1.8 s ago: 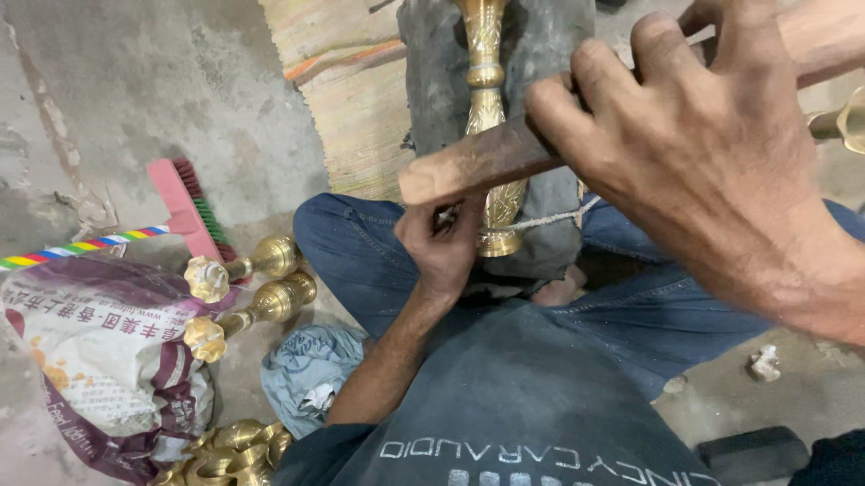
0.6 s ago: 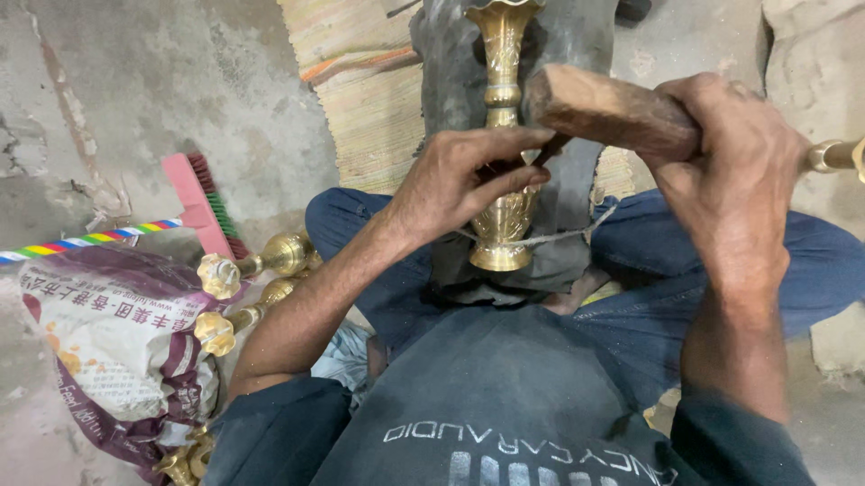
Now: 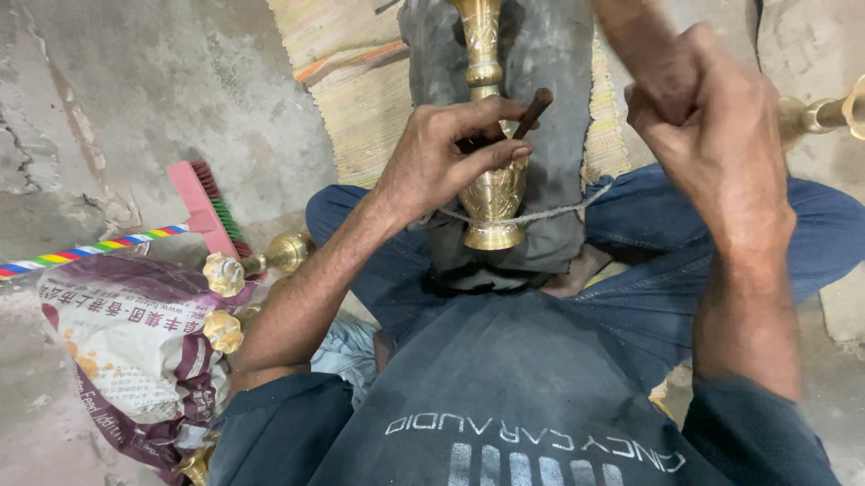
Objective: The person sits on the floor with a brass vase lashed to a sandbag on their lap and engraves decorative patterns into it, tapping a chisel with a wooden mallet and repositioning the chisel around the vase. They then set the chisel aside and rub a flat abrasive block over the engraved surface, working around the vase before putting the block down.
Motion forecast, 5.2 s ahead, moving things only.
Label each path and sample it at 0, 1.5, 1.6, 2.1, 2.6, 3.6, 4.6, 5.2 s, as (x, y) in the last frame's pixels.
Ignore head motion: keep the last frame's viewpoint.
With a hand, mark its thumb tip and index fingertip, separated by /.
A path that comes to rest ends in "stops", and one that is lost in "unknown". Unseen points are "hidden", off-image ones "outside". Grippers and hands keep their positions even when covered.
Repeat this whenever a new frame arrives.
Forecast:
wooden mallet stick: (655, 57) (625, 66) (616, 72) (616, 77) (640, 48) (594, 80) (641, 58) (643, 58)
left hand: (521, 152)/(523, 114) (516, 146)/(521, 109) (516, 146)/(522, 106) (519, 142)/(524, 105) stops
right hand: (647, 103)/(676, 85) (633, 99)/(661, 66) (628, 111)/(654, 76) (636, 105)/(674, 94) (632, 97)/(665, 86) (625, 100)/(659, 69) (619, 109)/(647, 72) (620, 106)/(650, 75)

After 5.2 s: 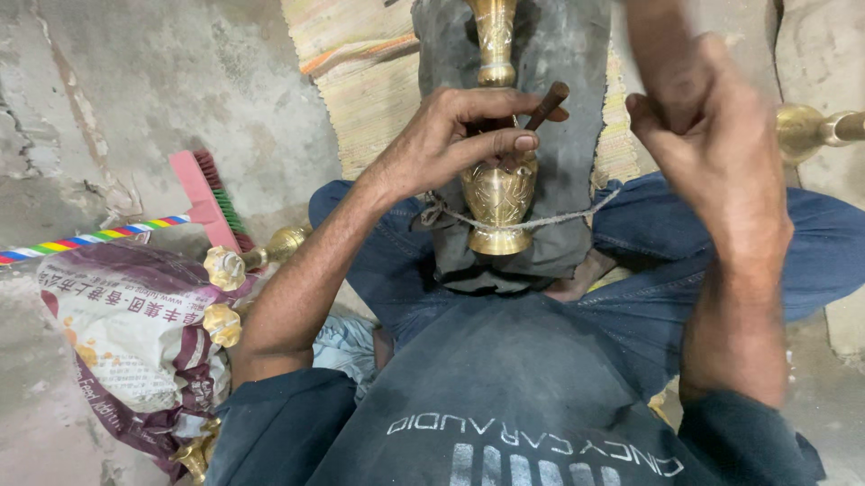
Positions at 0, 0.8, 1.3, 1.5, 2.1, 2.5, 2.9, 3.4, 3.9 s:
wooden mallet stick: (666, 61) (668, 61) (631, 50) (580, 46) (600, 10) (642, 14) (605, 22) (625, 25) (651, 19)
small metal chisel: (541, 113) (540, 115) (499, 87) (500, 93) (506, 95) stops
left hand: (529, 141)/(551, 112) (525, 143)/(551, 113) (505, 124)/(513, 83) (507, 126)/(510, 88) (510, 130)/(519, 96) (509, 130)/(519, 94) (509, 135)/(519, 102) (511, 128)/(519, 95) (509, 127)/(520, 93)
right hand: (639, 110)/(673, 78) (638, 112)/(687, 93) (626, 84)/(663, 61) (595, 80)/(605, 40) (603, 60)/(634, 37) (607, 50)/(659, 50) (621, 67)/(636, 31) (608, 64)/(651, 50) (619, 50)/(639, 38)

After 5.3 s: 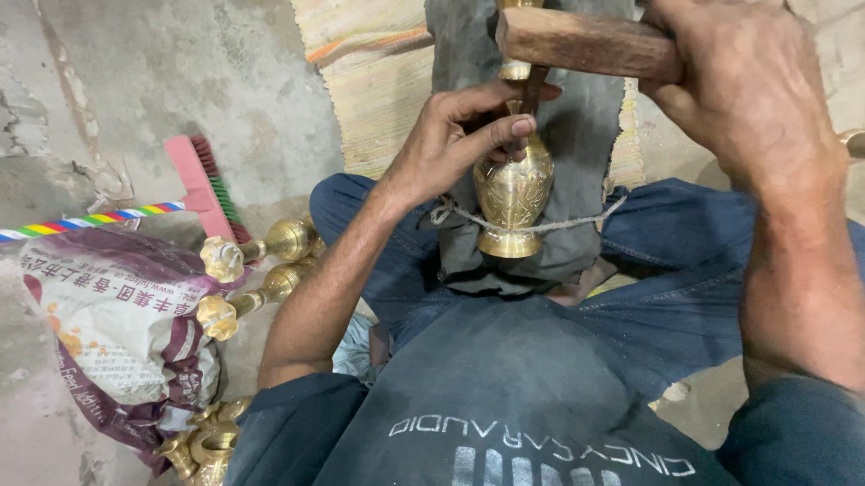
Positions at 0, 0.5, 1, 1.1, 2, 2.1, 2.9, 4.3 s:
wooden mallet stick: (605, 47) (649, 28) (626, 24) (698, 14) (609, 33) (609, 43) (603, 50) (642, 97)
small metal chisel: (531, 97) (527, 101) (535, 91) (535, 90) (540, 91) (539, 93) (537, 96) (562, 145)
left hand: (528, 127)/(547, 98) (522, 129)/(538, 96) (538, 123)/(544, 85) (538, 124)/(544, 85) (542, 124)/(549, 88) (540, 124)/(548, 86) (536, 125)/(547, 89) (549, 175)/(571, 138)
right hand: (632, 73)/(676, 45) (647, 78)/(675, 33) (655, 54)/(674, 19) (646, 34)/(677, 36) (649, 71)/(669, 26) (652, 82)/(669, 26) (632, 88)/(655, 55) (641, 137)/(665, 98)

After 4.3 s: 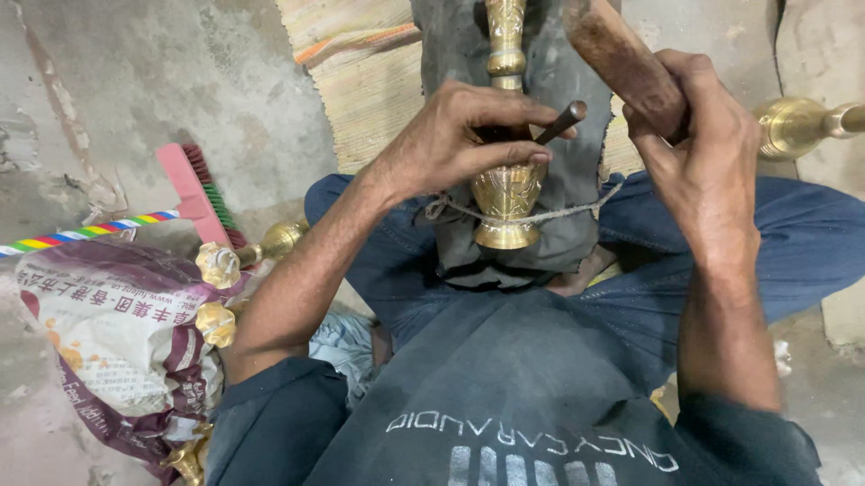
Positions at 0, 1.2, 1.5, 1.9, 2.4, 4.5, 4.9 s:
wooden mallet stick: (635, 74) outside outside outside (571, 7) outside (583, 1)
small metal chisel: (557, 127) (515, 76) stops
left hand: (545, 158)/(566, 119) (530, 108)/(519, 75) (531, 110)/(518, 88) (529, 108)/(518, 86) (531, 108)/(523, 76) stops
right hand: (636, 115)/(659, 73) (608, 29)/outside (605, 23)/(612, 4) (618, 23)/(633, 1) (632, 30)/(653, 9) (621, 29)/(655, 10) (628, 36)/(650, 21)

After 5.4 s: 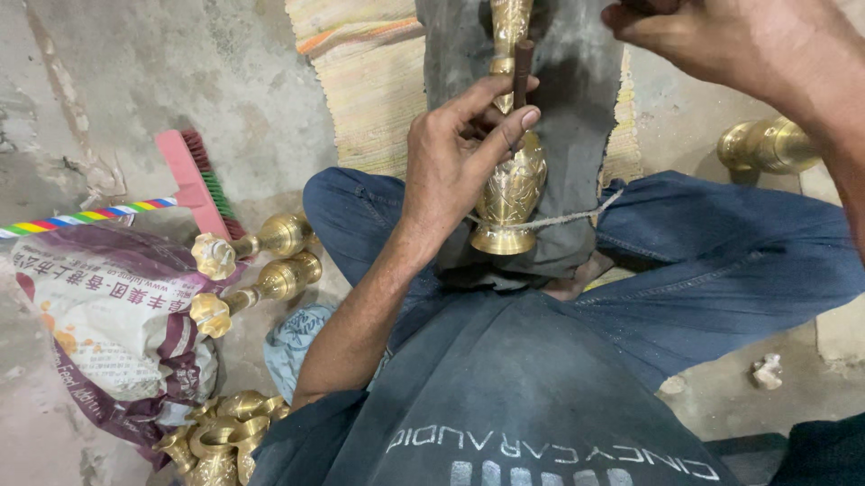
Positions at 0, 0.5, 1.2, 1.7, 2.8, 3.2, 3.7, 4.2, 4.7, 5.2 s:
wooden mallet stick: (649, 5) (631, 8) (605, 13) (601, 61) (598, 59) (598, 61) (597, 61) (603, 57) (597, 64) (584, 45)
small metal chisel: (520, 81) (519, 79) (442, 87) (361, 133) hidden hidden hidden hidden hidden (271, 284)
flat gray-brown abrasive block: hidden hidden hidden hidden (334, 381) (334, 381) (334, 381) (334, 381) (342, 395) (275, 310)
left hand: (530, 119)/(524, 82) (528, 118)/(526, 78) (465, 113)/(463, 101) (368, 128)/(356, 101) (382, 339)/(367, 308) (396, 372)/(369, 362) (410, 423)/(383, 401) (368, 331)/(347, 311) (372, 344)/(354, 331) (301, 270)/(278, 288)
right hand: (632, 44)/(647, 27) (632, 30)/(643, 15) (603, 66)/(632, 29) (556, 113)/(573, 106) (566, 115)/(585, 96) (569, 114)/(591, 98) (570, 117)/(591, 99) (574, 111)/(600, 108) (568, 128)/(587, 109) (544, 123)/(596, 79)

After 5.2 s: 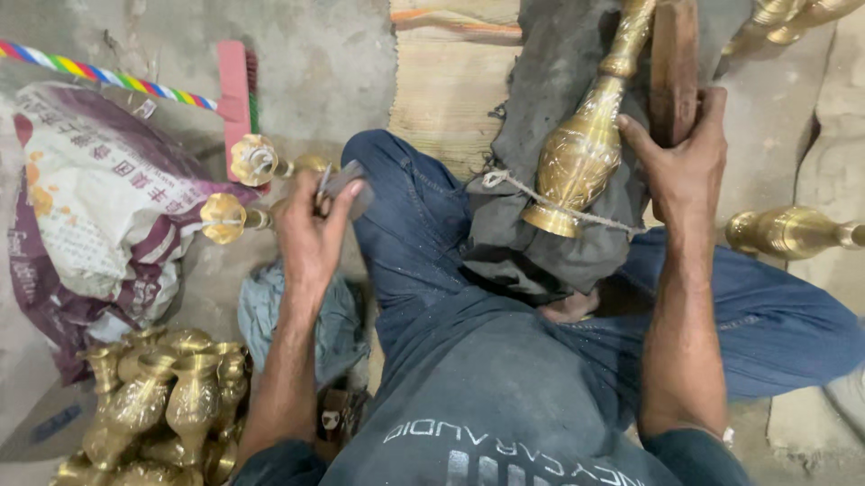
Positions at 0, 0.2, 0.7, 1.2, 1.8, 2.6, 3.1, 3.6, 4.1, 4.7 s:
wooden mallet stick: (673, 74) (661, 72) (703, 99) (692, 135) (681, 173) stops
small metal chisel: (323, 186) (440, 94) (544, 32) hidden hidden (504, 133) hidden hidden hidden hidden
flat gray-brown abrasive block: (350, 189) (474, 109) (566, 69) (565, 77) (565, 77) (625, 59) (625, 130) (624, 131) stops
left hand: (357, 183)/(326, 194) (483, 97)/(453, 105) (591, 46)/outside (534, 103)/(545, 66) (536, 128)/(544, 97) (519, 126)/(520, 102) (584, 177)/(595, 147) (598, 171)/(608, 146) (584, 181)/(601, 149) (592, 177)/(606, 140)
right hand: (624, 125)/(682, 100) (618, 123)/(686, 80) (665, 129)/(724, 101) (645, 110)/(648, 103) (792, 73)/(791, 67) (592, 122)/(649, 8) (572, 180)/(665, 94) (572, 182)/(664, 85) (566, 190)/(650, 101) (569, 193)/(651, 99)

